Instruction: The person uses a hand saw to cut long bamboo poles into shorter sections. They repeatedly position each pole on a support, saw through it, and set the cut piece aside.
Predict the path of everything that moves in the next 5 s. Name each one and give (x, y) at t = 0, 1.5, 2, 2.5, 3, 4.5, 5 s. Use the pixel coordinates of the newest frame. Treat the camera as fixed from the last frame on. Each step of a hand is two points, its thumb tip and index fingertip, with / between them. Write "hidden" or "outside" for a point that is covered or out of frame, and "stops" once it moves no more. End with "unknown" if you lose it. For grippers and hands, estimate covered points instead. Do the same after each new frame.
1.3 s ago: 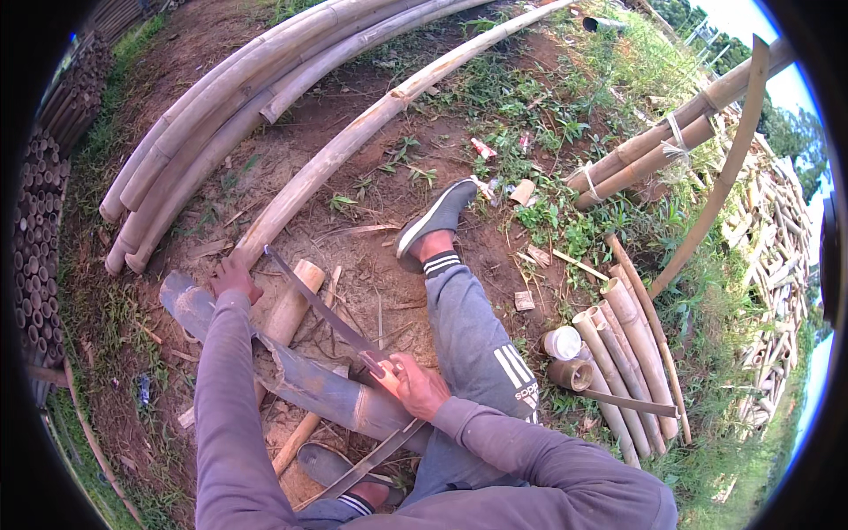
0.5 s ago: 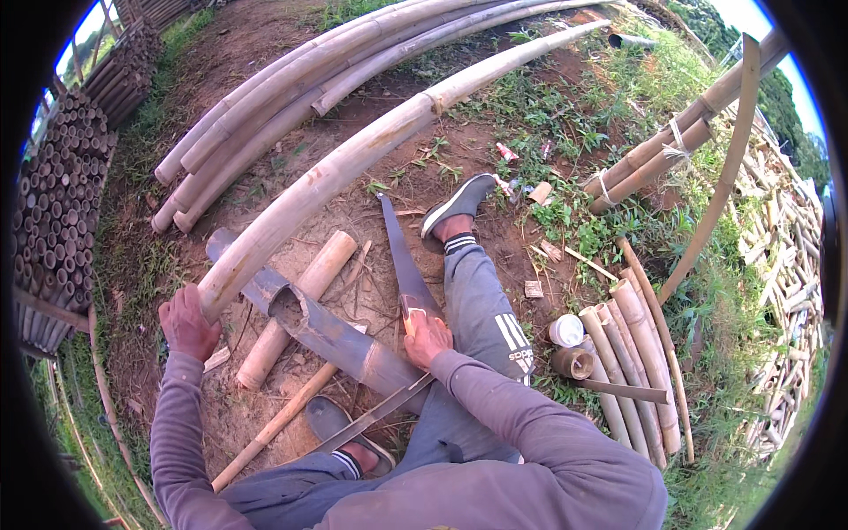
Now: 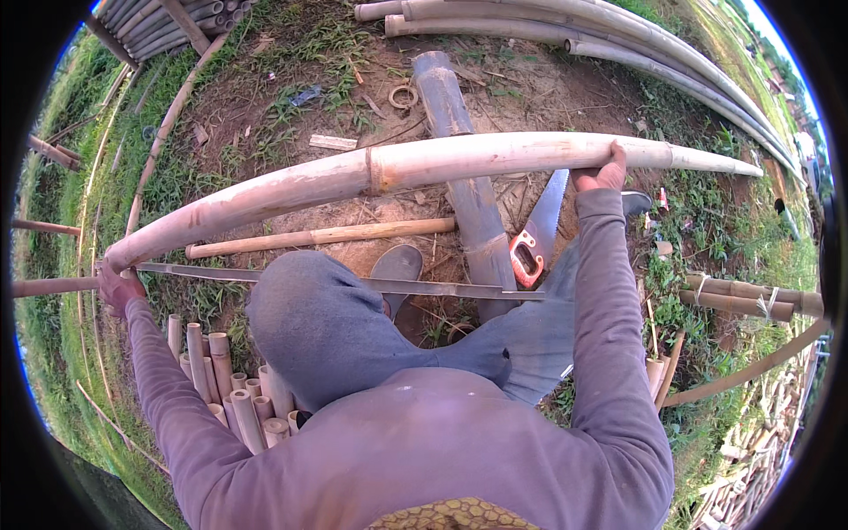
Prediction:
hand saw with orange handle: (538, 236) (538, 236) (538, 236) (538, 236) (538, 236) (577, 275) (572, 280)
long thick pale bamboo pole: (431, 162) (329, 163) (329, 163) (394, 153) (443, 156) stops
thin split bamboo measuring strip: (364, 285) (287, 232) (294, 209) (374, 152) (420, 147) (405, 147) (405, 147)
left hand: (123, 267)/(103, 255) (207, 227)/(211, 227) (209, 207)/(212, 205) (337, 176)/(333, 152) (356, 170)/(359, 152) (351, 165)/(360, 147) (350, 165)/(360, 146)
right hand: (618, 139)/(600, 136) (462, 230)/(455, 204) (455, 211)/(452, 185) (445, 156)/(445, 139) (504, 192)/(520, 180) (590, 337)/(585, 339) (584, 339)/(579, 344)

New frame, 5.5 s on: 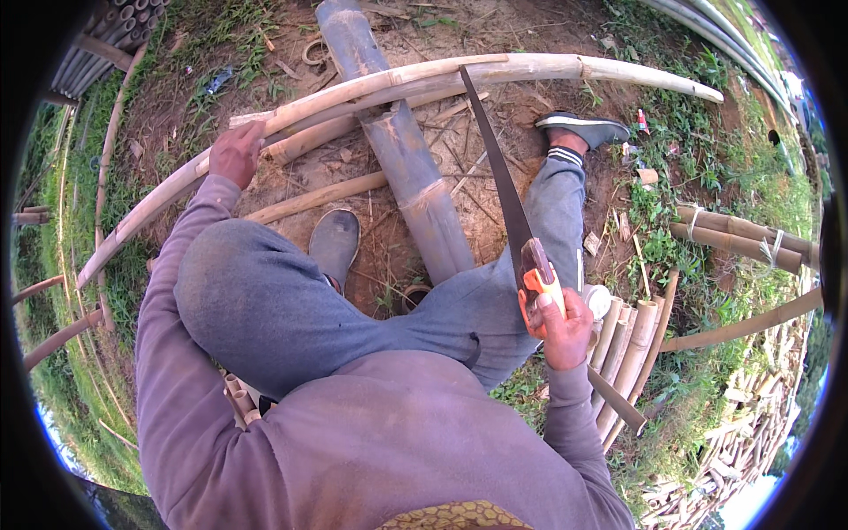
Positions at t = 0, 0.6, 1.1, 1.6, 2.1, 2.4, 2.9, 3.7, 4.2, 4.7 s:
hand saw with orange handle: (517, 225) (560, 183) (494, 138) (493, 141) (494, 146) (493, 142) (496, 145) (475, 104) (445, 104) (469, 153)
thin split bamboo measuring strip: (305, 106) (286, 216) (271, 217) stops
left hand: (258, 142)/(262, 122) (240, 232)/(239, 207) (428, 69)/(411, 54) (452, 68)/(422, 75) (451, 70)/(423, 72) (453, 70)/(424, 71) (453, 68)/(424, 69) (301, 142)/(299, 107) (331, 126)/(320, 96) (328, 131)/(320, 107)
right hand: (542, 293)/(538, 300) (539, 281)/(557, 263) (502, 201)/(516, 185) (503, 202)/(518, 185) (504, 204)/(516, 189) (508, 198)/(517, 187) (515, 203)/(522, 196) (490, 154)/(504, 141) (456, 148)/(472, 128) (480, 211)/(491, 185)

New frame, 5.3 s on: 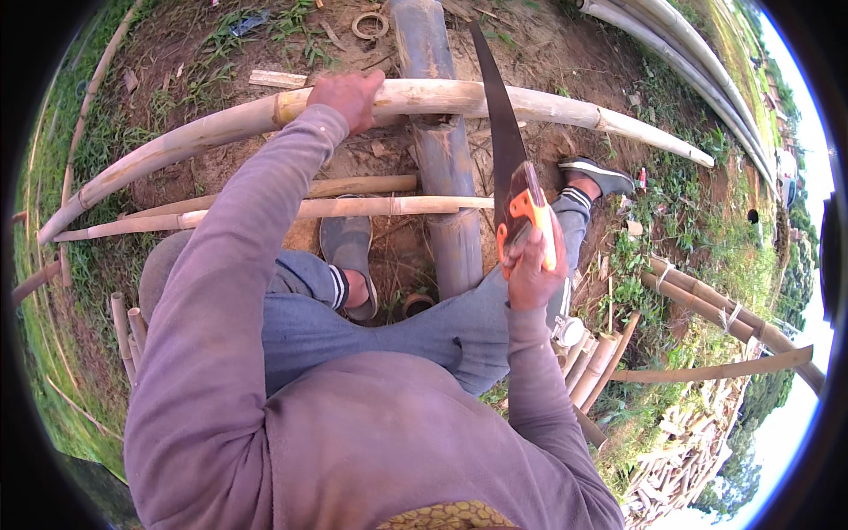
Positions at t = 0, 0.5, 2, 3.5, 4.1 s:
hand saw with orange handle: (510, 159) (509, 210) (509, 231) (512, 217) (514, 217)
left hand: (372, 116)/(369, 89) (365, 113)/(364, 88) (360, 124)/(368, 94) (381, 115)/(381, 88) (378, 119)/(387, 93)
right hand: (535, 229)/(539, 207) (530, 288)/(539, 259) (525, 299)/(533, 271) (517, 304)/(525, 297) (518, 295)/(526, 289)

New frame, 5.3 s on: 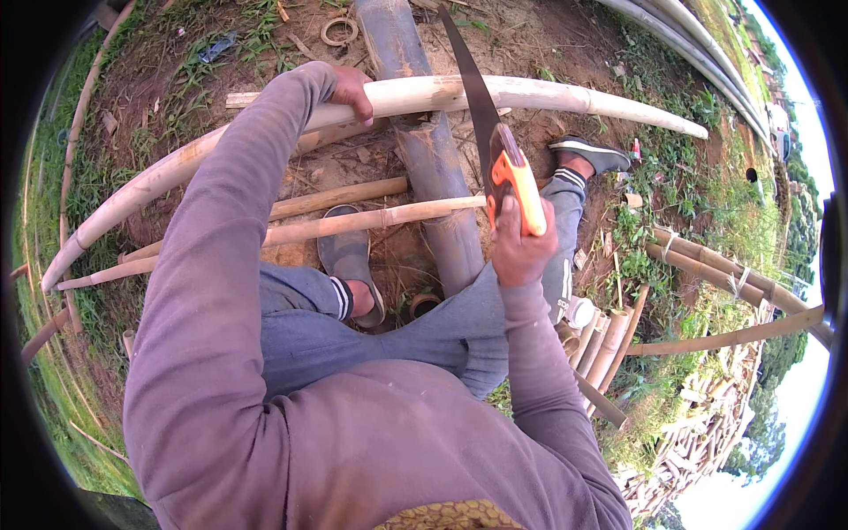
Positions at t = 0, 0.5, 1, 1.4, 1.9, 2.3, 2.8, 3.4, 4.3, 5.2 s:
hand saw with orange handle: (489, 130) (503, 176) (488, 131) (486, 83) (490, 85) (501, 170) (496, 134) (504, 181) (487, 82) (502, 171)
left hand: (365, 123)/(372, 102) (370, 116)/(369, 87) (369, 118)/(372, 88) (378, 123)/(380, 93) (377, 124)/(390, 98) (370, 125)/(381, 105) (371, 117)/(370, 89) (364, 122)/(371, 88) (366, 121)/(383, 95) (375, 121)/(372, 88)
right hand: (511, 210)/(520, 208) (524, 252)/(531, 247) (510, 202)/(516, 202) (501, 123)/(508, 128) (501, 129)/(508, 133) (516, 246)/(523, 243) (516, 192)/(523, 191) (522, 246)/(528, 243) (500, 127)/(512, 130) (515, 241)/(522, 238)

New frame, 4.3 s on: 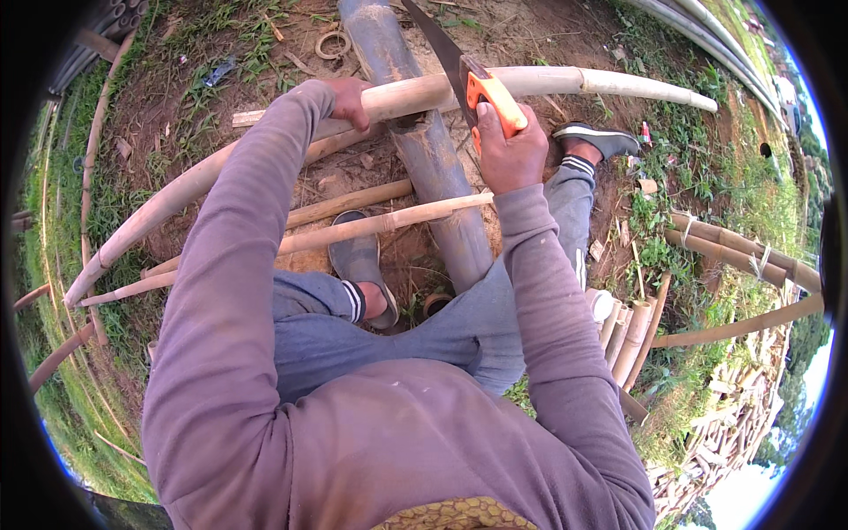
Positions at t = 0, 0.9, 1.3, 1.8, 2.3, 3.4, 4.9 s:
hand saw with orange handle: (464, 77) (490, 163) (462, 79) (464, 80) (464, 88) (482, 180) (483, 206)
left hand: (359, 131)/(375, 104) (366, 130)/(361, 98) (369, 129)/(369, 93) (367, 130)/(369, 93) (365, 130)/(366, 97) (362, 128)/(356, 99) (357, 133)/(363, 103)
right hand: (484, 120)/(497, 121) (511, 233)/(519, 230) (487, 125)/(498, 127) (477, 131)/(491, 130) (477, 140)/(488, 137) (490, 263)/(504, 247) (490, 274)/(504, 264)

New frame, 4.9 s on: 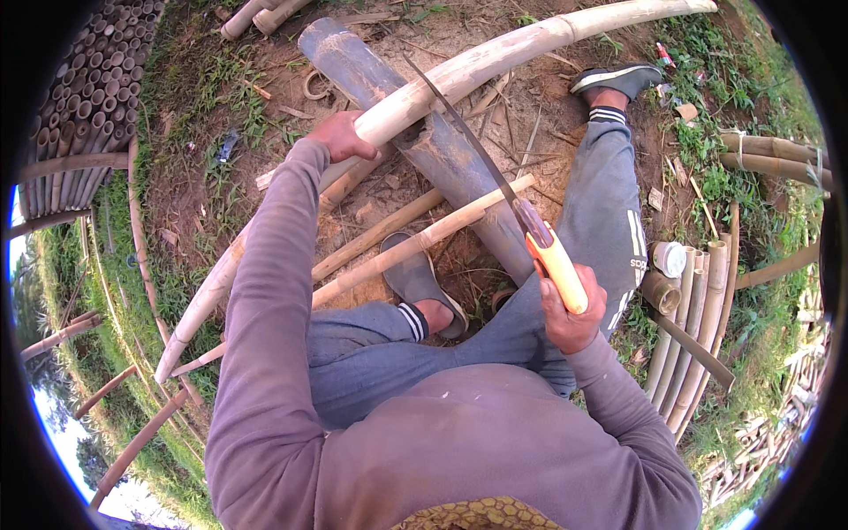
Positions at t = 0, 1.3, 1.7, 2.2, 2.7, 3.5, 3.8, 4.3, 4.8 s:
hand saw with orange handle: (510, 199) (500, 176) (507, 205) (504, 201) (489, 176) (489, 172) (445, 112) (494, 56) (515, 103)
long thick pale bamboo pole: (371, 129) (368, 134) (366, 132) (365, 132) (366, 131) (361, 131) (361, 133) (268, 217) (251, 252)
left hand: (374, 157)/(372, 125) (375, 153)/(358, 126) (370, 158)/(354, 128) (368, 158)/(357, 126) (369, 158)/(357, 126) (364, 156)/(348, 124) (366, 157)/(350, 124) (281, 227)/(264, 228) (215, 264)/(228, 256)
right hand: (535, 269)/(547, 256) (523, 241)/(535, 233) (528, 275)/(540, 266) (521, 271)/(533, 255) (506, 239)/(517, 227) (514, 224)/(522, 210) (467, 151)/(482, 148) (480, 113)/(494, 97) (502, 41)/(503, 48)

